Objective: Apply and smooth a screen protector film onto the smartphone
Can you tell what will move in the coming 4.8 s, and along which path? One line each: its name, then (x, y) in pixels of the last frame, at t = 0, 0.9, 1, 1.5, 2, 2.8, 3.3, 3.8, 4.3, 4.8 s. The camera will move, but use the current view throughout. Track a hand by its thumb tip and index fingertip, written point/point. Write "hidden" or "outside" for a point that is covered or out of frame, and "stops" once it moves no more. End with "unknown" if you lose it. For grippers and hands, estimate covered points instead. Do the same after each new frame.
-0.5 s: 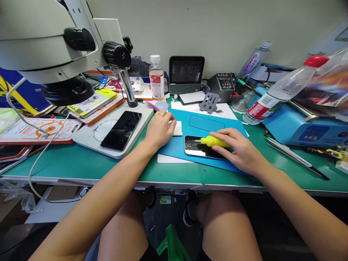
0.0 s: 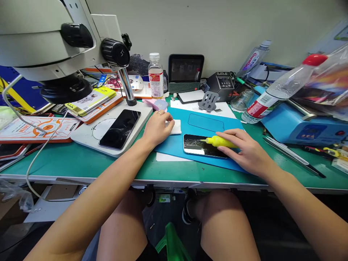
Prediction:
yellow squeeze bottle: (220, 142) (247, 149) (248, 150) (250, 149) (261, 145) (322, 149) (295, 142) stops
white cleaning wipe: (176, 127) (176, 127) (176, 127) (176, 127) (176, 127) (178, 129) (200, 127) (205, 126) (199, 125) (203, 127)
left hand: (172, 120)/(172, 123) (173, 123)/(173, 124) (173, 124)/(173, 124) (173, 123)/(173, 124) (172, 125)/(173, 124) (177, 120)/(180, 118) (199, 121)/(206, 115) (205, 135)/(209, 106) (197, 123)/(197, 124) (196, 131)/(198, 131)
right hand: (221, 146)/(214, 133) (246, 152)/(239, 139) (247, 153)/(241, 140) (248, 153)/(241, 140) (259, 149)/(260, 138) (304, 143)/(329, 144) (243, 142)/(239, 132) (210, 119)/(205, 120) (207, 122)/(199, 120) (212, 121)/(208, 125)

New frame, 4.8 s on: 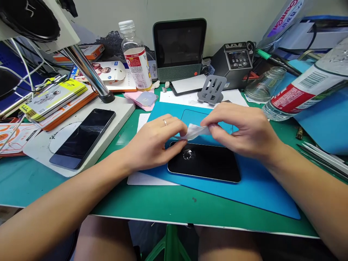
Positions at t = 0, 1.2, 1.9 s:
white cleaning wipe: (194, 132) (203, 163) (201, 160)
left hand: (183, 139)/(186, 140) (198, 181)/(215, 153) (197, 162)/(202, 149)
right hand: (209, 124)/(202, 130) (214, 114)/(205, 118) (213, 114)/(205, 119)

